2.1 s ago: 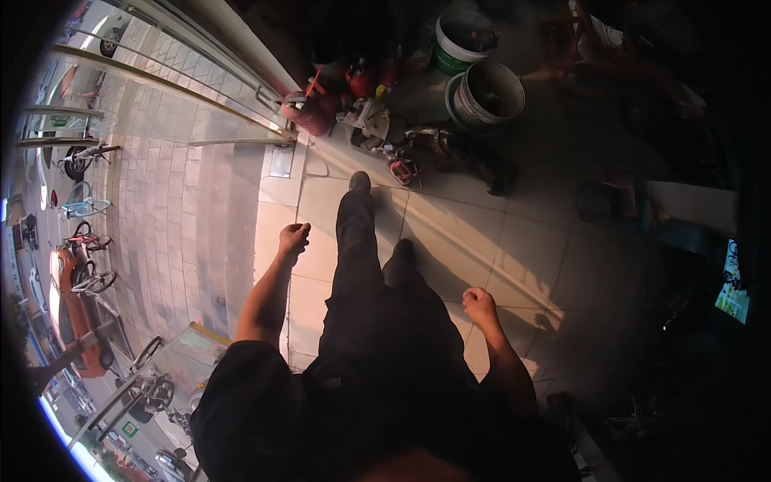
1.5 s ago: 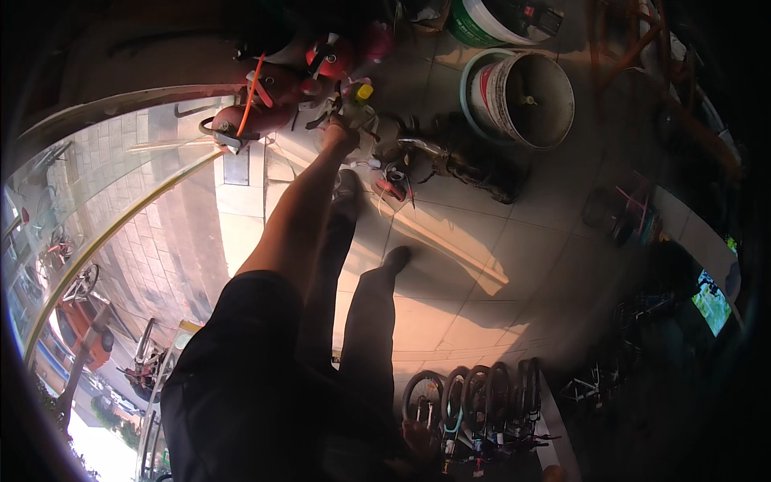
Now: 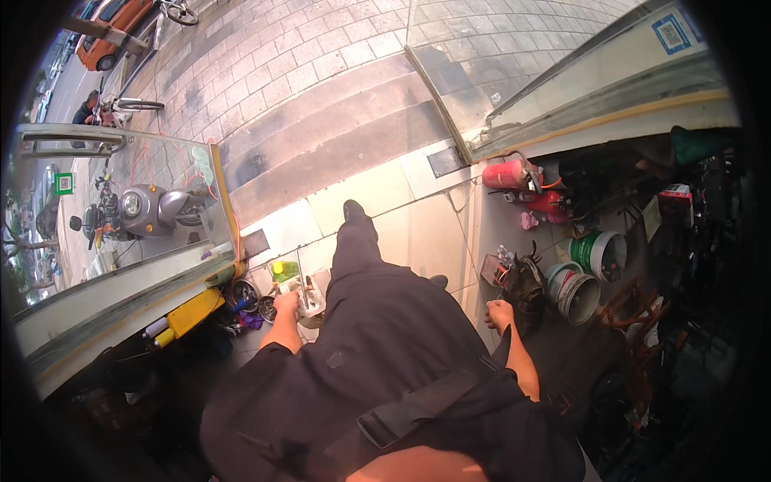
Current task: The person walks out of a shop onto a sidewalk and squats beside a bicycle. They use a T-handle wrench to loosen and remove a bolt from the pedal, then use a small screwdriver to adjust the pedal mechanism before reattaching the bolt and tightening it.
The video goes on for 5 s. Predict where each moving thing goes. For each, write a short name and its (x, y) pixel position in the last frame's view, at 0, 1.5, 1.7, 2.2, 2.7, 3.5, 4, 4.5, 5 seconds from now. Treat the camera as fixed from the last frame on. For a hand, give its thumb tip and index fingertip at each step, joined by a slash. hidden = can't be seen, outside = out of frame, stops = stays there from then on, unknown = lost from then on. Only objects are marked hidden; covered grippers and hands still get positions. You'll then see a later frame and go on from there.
white cut-jug tool caddy with green bottle: (306, 298) (264, 147) (255, 134) (241, 126) (235, 95) (205, 71) (182, 65) (162, 69) (155, 73)
steel T-handle socket wrench: (302, 280) (253, 149) (243, 132) (234, 121) (225, 96) (196, 73) (175, 69) (154, 73) (150, 78)
left hand: (294, 294)/(290, 298) (258, 158)/(259, 161) (249, 144)/(251, 150) (238, 127)/(240, 132) (234, 97)/(234, 102) (199, 71)/(201, 78) (177, 68)/(179, 69) (157, 71)/(159, 72) (151, 75)/(154, 77)
right hand: (489, 301)/(487, 303) (383, 65)/(388, 69) (341, 40)/(348, 44) (316, 24)/(319, 26) (290, 11)/(292, 12) (214, 8)/(217, 9) (199, 12)/(202, 11) (170, 24)/(173, 25) (150, 38)/(155, 34)

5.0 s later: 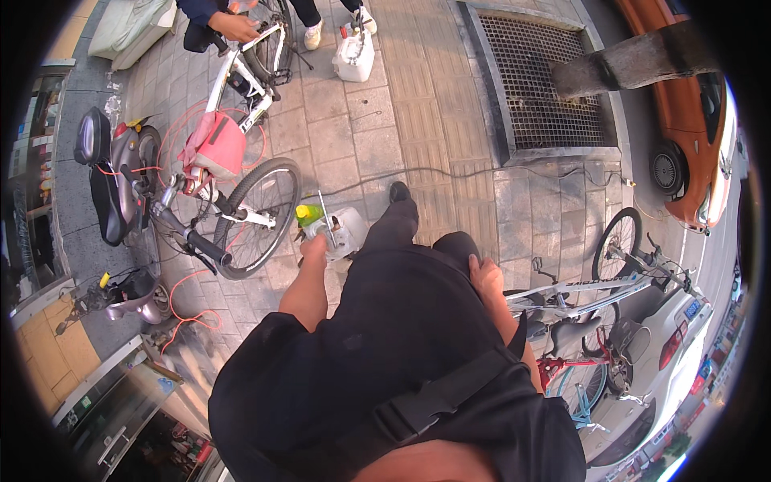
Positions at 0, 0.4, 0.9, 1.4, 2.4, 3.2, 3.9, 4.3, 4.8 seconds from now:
white cut-jug tool caddy with green bottle: (340, 231) (363, 156) (410, 88) (418, 68) stops
steel T-handle socket wrench: (326, 219) (367, 131) (433, 78) (442, 81) (439, 73) stops
left hand: (322, 236)/(319, 240) (355, 149)/(346, 150) (410, 83)/(404, 82) (422, 70)/(423, 68) (426, 131)/(422, 130) (373, 145)/(387, 161) (386, 159)/(401, 177) (362, 136)/(365, 142) (277, 83)/(290, 77)
right hand: (472, 257)/(482, 268) (484, 168)/(503, 187) (502, 132)/(523, 148) (485, 153)/(499, 171) (490, 102)/(489, 104) (420, 84)/(429, 86) (433, 94)/(445, 98) (428, 122)/(439, 124) (372, 74)/(374, 74)

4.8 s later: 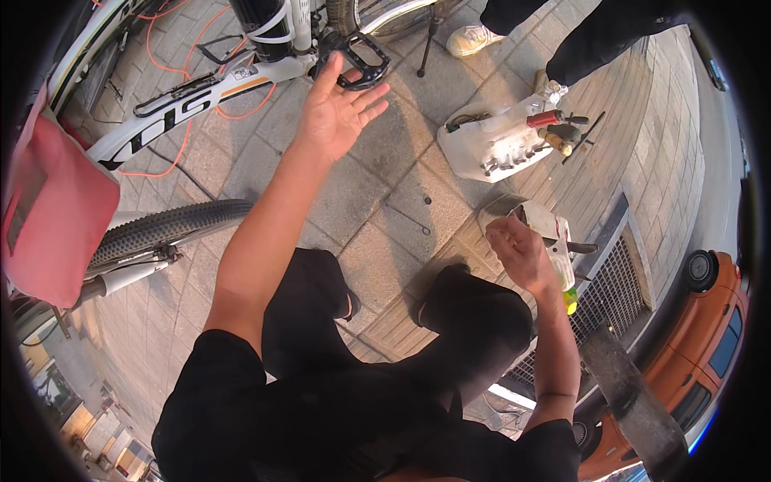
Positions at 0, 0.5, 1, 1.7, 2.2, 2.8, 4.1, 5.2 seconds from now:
steel T-handle socket wrench: (543, 288) (543, 288) (543, 288) (583, 308) (618, 333) (476, 149) (458, 143) (435, 137)
left hand: (331, 56)/(369, 67) (338, 40)/(382, 36) (321, 42)/(366, 40) (318, 31)/(373, 28) (323, 36)/(376, 28) (328, 38)/(367, 29) (321, 32)/(367, 30) (333, 40)/(365, 36)
right hand: (494, 236)/(494, 232) (556, 194)/(555, 190) (589, 267)/(589, 264) (608, 320)/(610, 317) (654, 342)/(651, 358) (537, 195)/(514, 202) (515, 195)/(491, 198) (488, 191)/(472, 211)

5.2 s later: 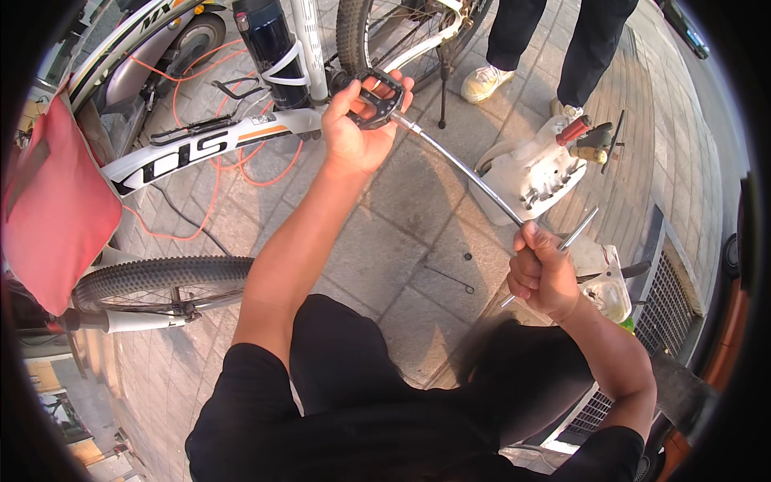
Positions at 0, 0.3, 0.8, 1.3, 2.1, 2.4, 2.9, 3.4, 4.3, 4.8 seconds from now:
steel T-handle socket wrench: (470, 175) (472, 172) (481, 183) (482, 187) (489, 180) (489, 176) (495, 174) stops
left hand: (353, 82)/(384, 75) (435, 149)/(468, 164) (542, 292)/(535, 286) (533, 288)/(533, 270) (500, 170)/(510, 181) (496, 162)/(512, 171) (498, 169)/(508, 165) (501, 157)/(511, 171) (496, 155)/(510, 161) (496, 151)/(506, 156)
right hand: (536, 222)/(522, 249) (539, 224)/(526, 249) (589, 193)/(584, 225) (577, 199)/(581, 240) (561, 258)/(573, 245) (538, 260)/(542, 227) (584, 234)/(551, 266) (558, 259)/(552, 246) (580, 252)/(565, 237) (585, 270)/(575, 275)

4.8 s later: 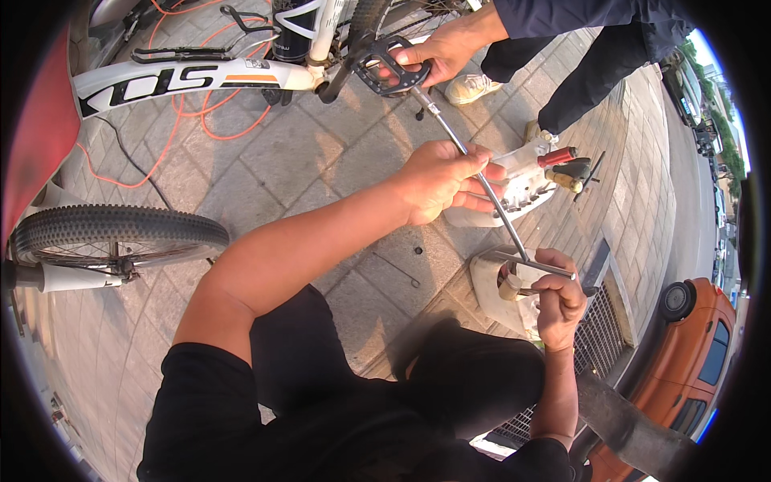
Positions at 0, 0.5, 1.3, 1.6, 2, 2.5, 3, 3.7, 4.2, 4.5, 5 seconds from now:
steel T-handle socket wrench: (479, 177) (480, 184) (482, 178) (493, 175) (484, 185) (461, 190) (489, 178) (474, 190) (454, 204) (457, 239) (456, 238)
left hand: (488, 156)/(492, 162) (485, 152)/(487, 162) (474, 140)/(475, 161) (467, 139)/(474, 149) (458, 137)/(469, 143) (450, 131)/(459, 136) (449, 129)/(452, 144) (443, 147)/(459, 150) (453, 196)/(464, 199) (466, 252)/(472, 251) (462, 251)/(473, 246)
right hand: (547, 282)/(537, 285) (523, 278)/(516, 252) (521, 275)/(513, 257) (574, 271)/(568, 269) (529, 253)/(500, 258) (575, 263)/(563, 267) (515, 290)/(501, 270) (534, 251)/(533, 242) (461, 256)/(456, 251) (453, 262)/(447, 255) (453, 259)/(446, 253)

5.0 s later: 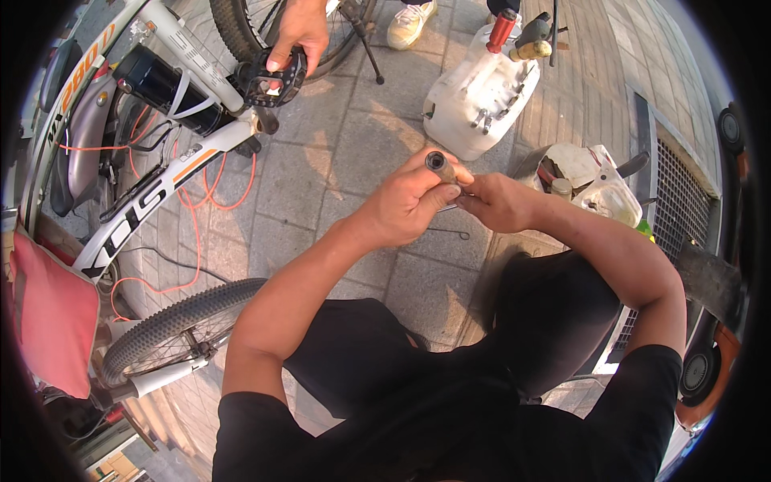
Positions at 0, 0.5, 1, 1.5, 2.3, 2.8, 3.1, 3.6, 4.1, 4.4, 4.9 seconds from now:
steel T-handle socket wrench: (451, 181) (457, 186) (453, 170) (453, 175) (461, 176) (481, 183) (481, 175) (471, 172) (462, 177) (453, 167) (454, 174)
left hand: (455, 194)/(466, 181) (376, 224)/(371, 212) (357, 203)/(354, 199) (355, 202)/(354, 201) (350, 199)/(349, 200) (349, 203)/(350, 202) (353, 203)/(353, 201) (350, 202)/(348, 203) (355, 210)/(357, 209) (357, 214)/(359, 212) (351, 212)/(343, 213)
right hand: (463, 202)/(456, 199) (471, 201)/(477, 199) (470, 178)/(455, 167) (467, 180)/(456, 172) (472, 179)/(468, 174) (493, 187)/(492, 183) (493, 182)/(491, 177) (488, 182)/(486, 176) (472, 180)/(478, 178) (455, 185)/(474, 181) (452, 191)/(471, 187)

